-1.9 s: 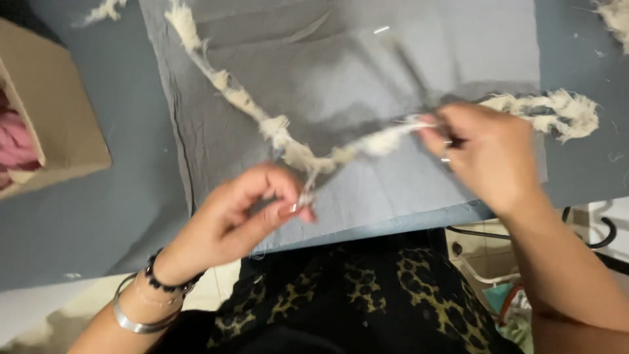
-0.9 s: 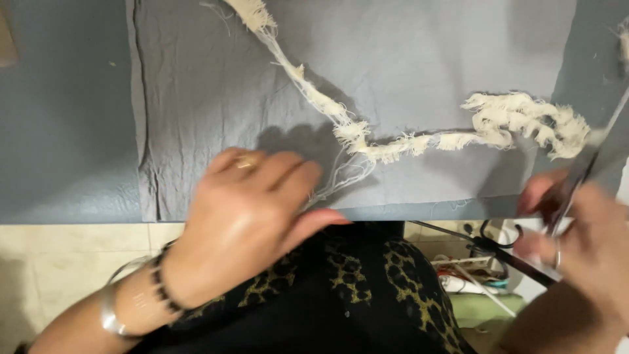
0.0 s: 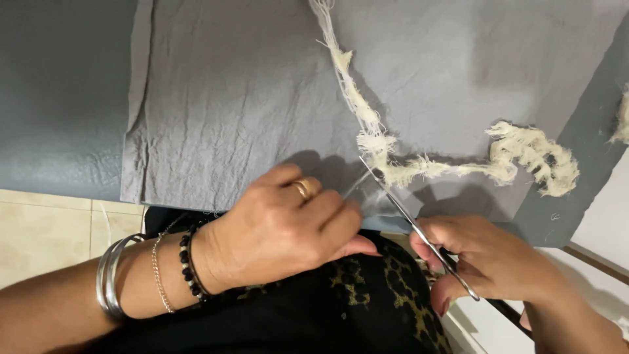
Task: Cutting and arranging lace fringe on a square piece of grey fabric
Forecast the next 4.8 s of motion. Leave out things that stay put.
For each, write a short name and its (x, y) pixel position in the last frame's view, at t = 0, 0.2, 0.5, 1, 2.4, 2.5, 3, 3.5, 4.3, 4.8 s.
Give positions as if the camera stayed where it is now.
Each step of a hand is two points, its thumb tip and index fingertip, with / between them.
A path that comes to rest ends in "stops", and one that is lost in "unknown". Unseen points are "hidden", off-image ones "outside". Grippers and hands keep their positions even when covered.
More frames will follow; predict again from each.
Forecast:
metal scissors: (413, 224) (412, 228) (408, 225) (426, 241) (507, 167) (479, 158) (496, 142) (581, 54) (560, 33) (560, 33)
cream lace fringe strip: (398, 172) (398, 172) (398, 172) (398, 172) (398, 172) (398, 172) (414, 140) (455, 95) (450, 104) (415, 117)
wisp of loose white threads: (362, 189) (368, 199) (367, 185) (368, 180) outside outside outside outside hidden hidden
left hand: (382, 252)/(338, 221) (389, 234)/(350, 188) (352, 199)/(362, 199) (336, 198)/(358, 197) outside outside (390, 130)/(382, 118) (426, 72)/(410, 86) (391, 106)/(398, 96) (389, 110)/(389, 109)
right hand: (435, 304)/(434, 263) (438, 316)/(432, 269) (414, 306)/(430, 269) (431, 310)/(454, 288) (460, 223)/(471, 183) (448, 203)/(464, 165) (469, 183)/(477, 174) (540, 120)/(557, 105) outside (451, 156)/(451, 125)

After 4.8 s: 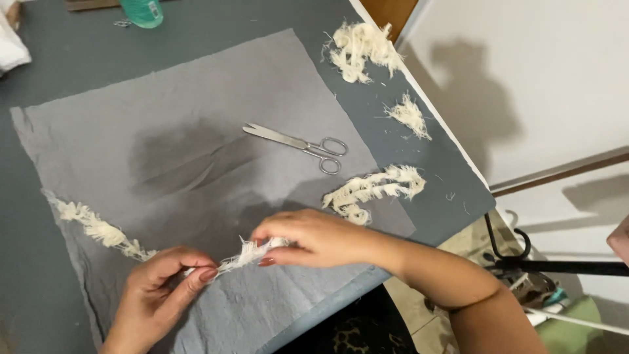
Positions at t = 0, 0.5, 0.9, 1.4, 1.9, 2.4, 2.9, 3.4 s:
cream lace fringe strip: (246, 254) (290, 261) (278, 263) (265, 253) (283, 230) (303, 237) (311, 235) (318, 230)
left hand: (211, 273)/(215, 270) (242, 281)/(250, 276) (242, 283)/(245, 284) (219, 273)/(231, 267) (209, 256)/(210, 250) (227, 288)/(238, 275) (259, 291)/(253, 256) (260, 293)/(252, 257)
right hand: (268, 260)/(255, 247) (360, 245)/(339, 242) (302, 260)/(290, 247) (297, 241)/(300, 237) (341, 208)/(345, 202) (353, 224)/(356, 215) (364, 214)/(373, 208) (373, 206)/(384, 199)

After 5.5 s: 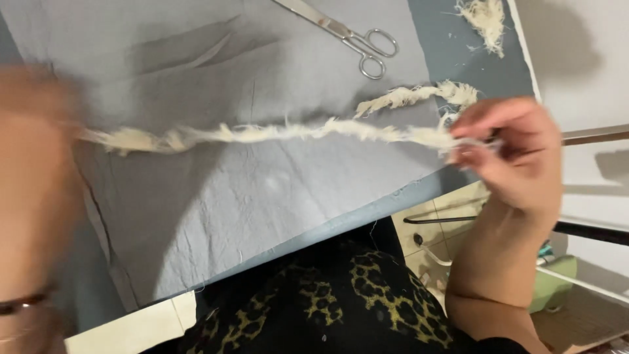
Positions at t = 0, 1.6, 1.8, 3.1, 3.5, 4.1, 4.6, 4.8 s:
cream lace fringe strip: (295, 131) (211, 74) (210, 88) (245, 73) (200, 114) (237, 135) (198, 129) (200, 129)
right hand: (468, 156)/(478, 133) (460, 126)/(459, 119) (455, 131)/(449, 122) (455, 116)/(452, 117) (421, 138)/(424, 131) (397, 166)/(399, 151) (335, 188)/(331, 155) (344, 180)/(346, 158)

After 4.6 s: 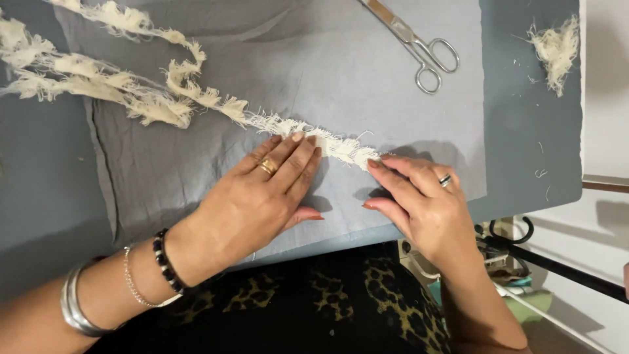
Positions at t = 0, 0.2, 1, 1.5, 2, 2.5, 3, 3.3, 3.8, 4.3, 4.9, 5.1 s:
cream lace fringe strip: (236, 110) (238, 110) (260, 117) (259, 117) (236, 111) (207, 97) (225, 101) (227, 105) (227, 115) (233, 115) (228, 109) (237, 113)
left hand: (324, 215)/(319, 150) (331, 207)/(319, 150) (389, 240)/(401, 183) (370, 239)/(390, 194) (305, 193)/(292, 148) (268, 161)/(239, 121) (293, 211)/(282, 136) (292, 210)/(280, 143) (308, 236)/(318, 168) (308, 241)/(320, 179) (302, 233)/(319, 174) (303, 232)/(321, 173)
right hand: (368, 201)/(373, 167) (380, 195)/(388, 172) (417, 171)/(416, 162) (388, 192)/(380, 165) (364, 182)/(370, 170) (313, 189)/(315, 155) (299, 236)/(297, 148) (335, 244)/(343, 167) (350, 163)/(348, 148) (333, 139)/(342, 123) (374, 185)/(358, 164) (400, 205)/(396, 187)

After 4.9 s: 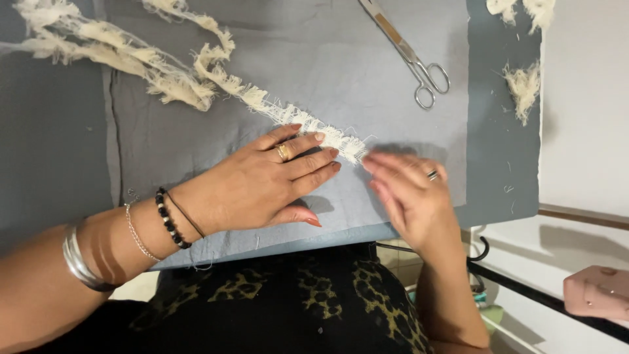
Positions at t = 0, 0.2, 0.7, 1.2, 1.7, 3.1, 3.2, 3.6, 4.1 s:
cream lace fringe strip: (258, 98) (264, 104) (291, 114) (300, 115) (302, 116) (260, 107) (261, 108) (308, 115) (347, 123)
left hand: (317, 222)/(338, 167) (318, 220)/(340, 166) (387, 245)/(406, 198) (393, 237)/(418, 201) (391, 243)/(416, 201) (178, 71)/(197, 87) (178, 68)/(188, 90) (241, 107)/(230, 102) (230, 103)/(228, 91)
right hand: (383, 183)/(371, 162) (402, 204)/(400, 187) (431, 188)/(429, 176) (436, 190)/(433, 180) (433, 183)/(437, 169) (410, 191)/(405, 185) (418, 187)/(415, 182) (525, 180)/(521, 176) (575, 189)/(572, 186)

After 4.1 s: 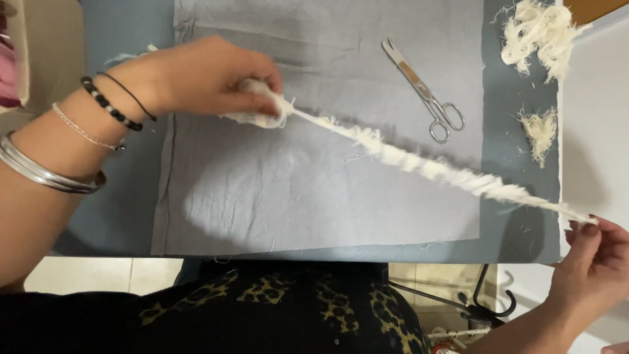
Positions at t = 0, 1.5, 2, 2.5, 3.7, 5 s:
metal scissors: (425, 94) (425, 94) (425, 94) (425, 94) (475, 72) (556, 150)
cream lace fringe strip: (369, 141) (387, 73) (318, 208) outside hidden outside
cream lace fringe strip: (539, 35) (539, 35) (539, 35) (539, 35) (539, 35) outside
left hand: (271, 112)/(270, 103) (312, 58)/(323, 41) (277, 197)/(305, 188) outside (287, 65)/(289, 15) outside

